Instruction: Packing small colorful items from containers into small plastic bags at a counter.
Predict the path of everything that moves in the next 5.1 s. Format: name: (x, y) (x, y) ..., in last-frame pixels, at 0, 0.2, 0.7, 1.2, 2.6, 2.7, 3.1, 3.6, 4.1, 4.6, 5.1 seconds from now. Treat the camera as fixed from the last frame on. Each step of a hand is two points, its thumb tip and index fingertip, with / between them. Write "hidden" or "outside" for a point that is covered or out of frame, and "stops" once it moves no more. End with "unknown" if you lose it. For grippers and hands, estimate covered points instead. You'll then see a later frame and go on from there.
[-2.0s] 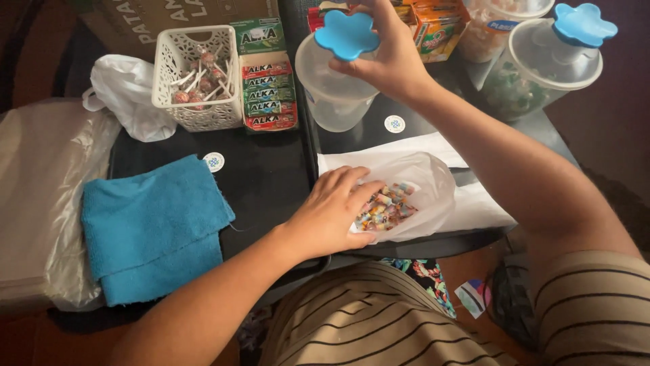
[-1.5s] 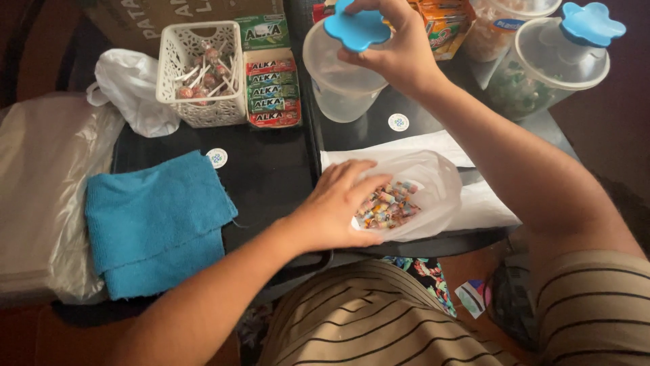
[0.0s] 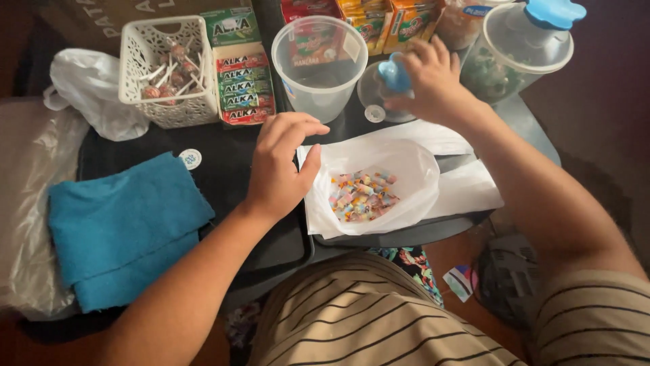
clear plastic tub: (319, 69) (319, 69) (337, 96) (347, 94) stops
left hand: (316, 145)/(325, 132) (341, 174)/(343, 173) (346, 192)/(342, 195) (351, 150)/(350, 160) (362, 181)/(343, 175) (355, 149)/(343, 152) (336, 181)/(340, 186) (336, 181)/(340, 179) (346, 131)/(349, 121) (332, 185)/(343, 182) (373, 167)/(368, 177)
right hand: (387, 103)/(391, 55) (356, 94)/(362, 43) (368, 107)/(373, 116) (370, 122)/(380, 126) stops

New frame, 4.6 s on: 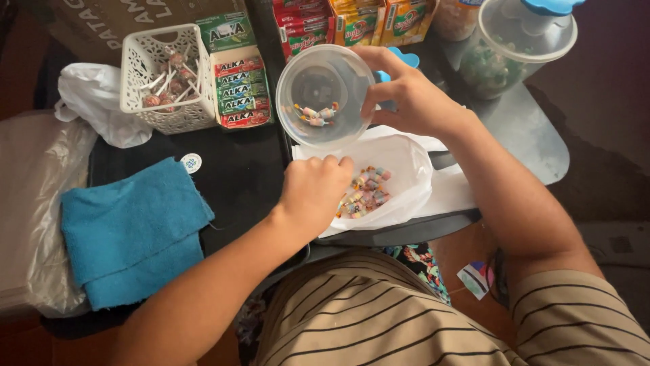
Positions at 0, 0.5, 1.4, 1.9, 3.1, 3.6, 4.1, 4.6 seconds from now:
left hand: (326, 183)/(337, 180) (362, 164)/(357, 174) (342, 183)/(350, 188) (332, 127)/(334, 136) (357, 195)/(354, 185) (344, 156)/(345, 168) (345, 150)/(343, 160) (378, 191)/(374, 188)

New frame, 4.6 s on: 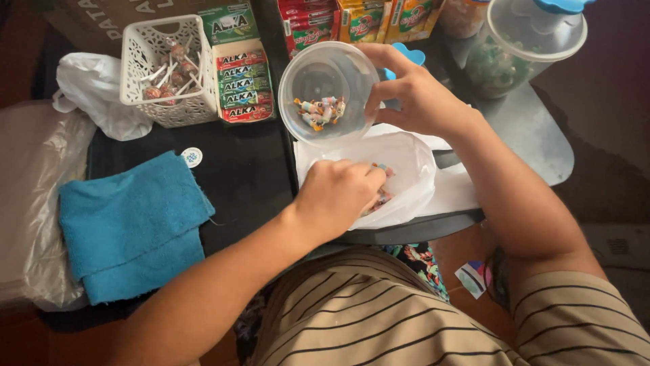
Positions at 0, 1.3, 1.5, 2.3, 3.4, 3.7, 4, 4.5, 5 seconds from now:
clear plastic tub: (328, 94) (329, 88) (328, 94) (328, 94) (327, 94) (329, 85) (328, 77) (326, 78) (321, 73)
left hand: (381, 189)/(377, 186) (341, 134)/(345, 112) (387, 172)/(372, 177) (380, 172)/(377, 177) (388, 192)/(376, 181) (354, 116)/(353, 120) (331, 99)/(337, 99) (311, 125)/(296, 74) (298, 115)/(294, 77)
right hand: (364, 117)/(371, 118) (363, 116)/(373, 118) (364, 117)/(373, 117) (363, 117)/(372, 117) (364, 117)/(372, 116) (363, 116)/(372, 117) (361, 113)/(367, 105) (374, 80)/(372, 34) (355, 94)/(356, 49)

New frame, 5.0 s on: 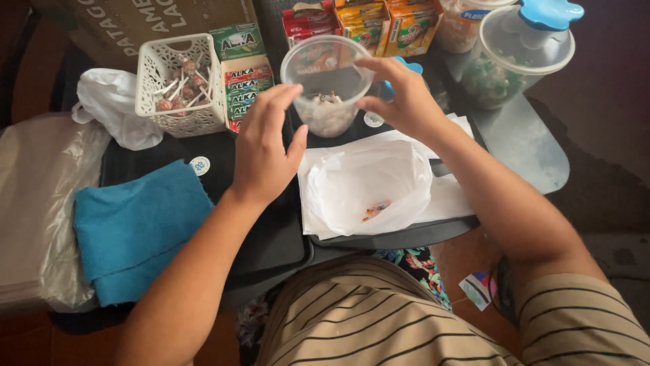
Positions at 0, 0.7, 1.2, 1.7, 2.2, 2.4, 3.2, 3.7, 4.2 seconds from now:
small white plastic bag: (370, 187) (387, 182) (364, 158) (361, 165) (381, 139) (353, 167) (343, 175) (354, 170) (356, 169)
left hand: (304, 126)/(300, 91) (402, 214)/(392, 175) (371, 160)/(375, 150) (321, 133)/(326, 124) (384, 173)/(369, 120) (404, 224)/(406, 185) (340, 260)/(334, 220) (336, 249)/(336, 210) (336, 249)/(338, 210)
right hand: (358, 106)/(359, 65) (445, 185)/(431, 145) (401, 218)/(406, 183) (403, 202)/(427, 194) (438, 175)/(437, 168) (448, 204)/(439, 211) (350, 200)/(339, 186) (343, 73)/(339, 76) (365, 66)/(351, 70)

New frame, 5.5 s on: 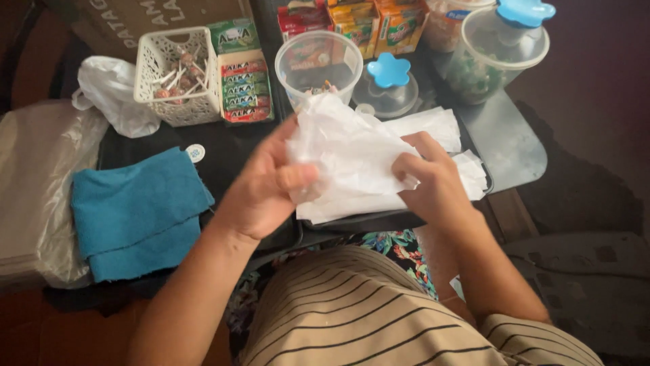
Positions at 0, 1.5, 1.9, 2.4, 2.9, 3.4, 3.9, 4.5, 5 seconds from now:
small white plastic bag: (347, 150) (361, 186) (365, 179) (382, 146) (375, 144) (376, 179) (401, 169) (367, 155) (432, 177)
left hand: (320, 173)/(328, 121) (271, 185)/(284, 162) (322, 243)/(331, 194) (293, 131)/(297, 106) (270, 102)/(271, 96) (290, 162)/(283, 187) (301, 155)/(300, 158) (276, 115)/(281, 126) (306, 190)/(295, 195)
right hand: (402, 182)/(401, 177) (441, 163)/(423, 164) (436, 156)/(424, 149) (463, 135)/(451, 127) (462, 142)/(454, 133) (434, 148)/(427, 141) (483, 116)/(473, 134) (435, 169)/(444, 149) (495, 105)/(490, 123)

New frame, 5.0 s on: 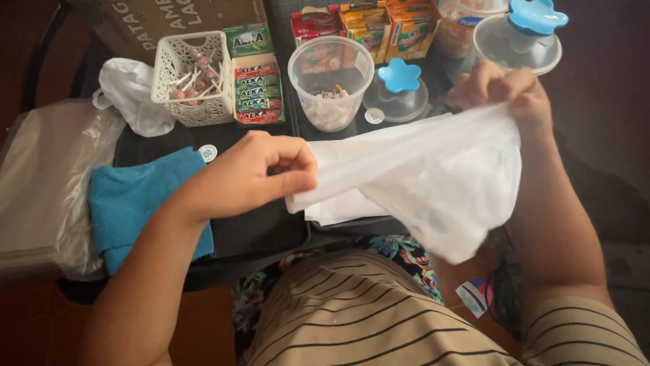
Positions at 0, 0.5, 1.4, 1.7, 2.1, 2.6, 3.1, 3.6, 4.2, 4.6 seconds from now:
small white plastic bag: (442, 175) (393, 163) (384, 146) (362, 175) (364, 176) (382, 169) (383, 166) (382, 167) (380, 172) (383, 176)
left hand: (317, 184)/(305, 190) (273, 124)/(269, 103) (343, 107)/(354, 122) (341, 125)/(351, 133) (275, 122)/(268, 125) (289, 156)/(278, 168) (292, 172)/(293, 160) (288, 149)/(282, 166) (282, 139)/(284, 162) (282, 152)/(290, 184)
right hand: (507, 106)/(501, 124) (459, 108)/(456, 127) (449, 156)/(458, 112) (411, 191)/(413, 156) (437, 168)/(459, 147) (457, 136)/(464, 137) (456, 129)/(456, 130) (463, 133)/(448, 135) (446, 136)/(458, 144) (462, 127)/(464, 138)

